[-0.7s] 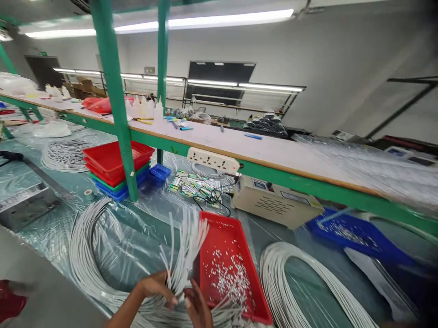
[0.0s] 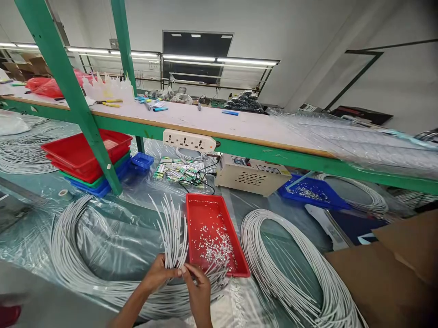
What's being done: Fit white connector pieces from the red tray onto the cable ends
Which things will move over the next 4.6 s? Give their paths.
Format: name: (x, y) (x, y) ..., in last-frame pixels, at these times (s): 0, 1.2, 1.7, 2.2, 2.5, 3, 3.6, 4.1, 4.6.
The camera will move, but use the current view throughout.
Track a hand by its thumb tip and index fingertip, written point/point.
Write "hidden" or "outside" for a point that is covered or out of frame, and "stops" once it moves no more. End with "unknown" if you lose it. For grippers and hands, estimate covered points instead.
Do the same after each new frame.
left hand: (182, 272)/(182, 268) (187, 283)/(187, 276) (186, 279)/(186, 277) (187, 282)/(187, 272) (184, 277)/(187, 272) (185, 278)/(187, 272) (185, 280)/(187, 272) (185, 279)/(186, 275) (185, 281)/(187, 276)
right hand: (183, 268)/(182, 265) (189, 269)/(186, 274) (192, 268)/(189, 275) (184, 270)/(183, 269) (185, 269)/(184, 269) (185, 269)/(184, 268) (186, 270)/(187, 275) (188, 270)/(188, 277) (189, 272)/(190, 271)

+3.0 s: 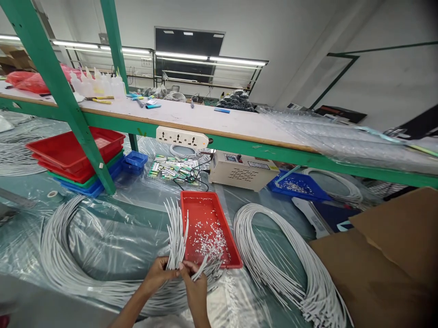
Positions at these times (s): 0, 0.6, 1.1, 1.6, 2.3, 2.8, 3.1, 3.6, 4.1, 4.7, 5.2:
right hand: (181, 263)/(180, 263) (182, 264)/(182, 269) (183, 264)/(183, 271) (185, 267)/(185, 266) (184, 265)/(185, 270) (182, 265)/(182, 264) (182, 264)/(184, 270) (180, 268)/(181, 277) (178, 271)/(179, 272) (178, 269)/(178, 268) (179, 269)/(182, 277)

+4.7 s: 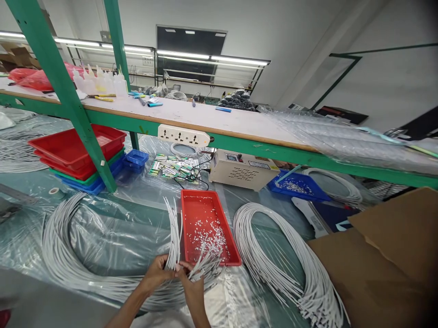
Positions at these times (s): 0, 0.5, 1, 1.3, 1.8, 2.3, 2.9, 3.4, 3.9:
left hand: (181, 276)/(183, 266) (181, 275)/(182, 268) (181, 275)/(183, 267) (176, 270)/(179, 270) (178, 271)/(179, 268) (176, 265)/(177, 272) (177, 268)/(178, 271) (178, 268)/(181, 268) (179, 272)/(182, 271)
right hand: (178, 265)/(178, 264) (179, 265)/(182, 273) (180, 265)/(180, 267) (184, 268)/(184, 271) (185, 269)/(187, 265) (182, 264)/(183, 268) (181, 262)/(183, 268) (186, 267)/(186, 268) (185, 261)/(186, 262)

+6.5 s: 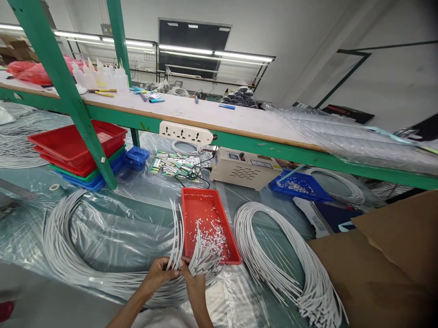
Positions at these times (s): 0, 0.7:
left hand: (180, 273)/(181, 269) (178, 263)/(178, 276)

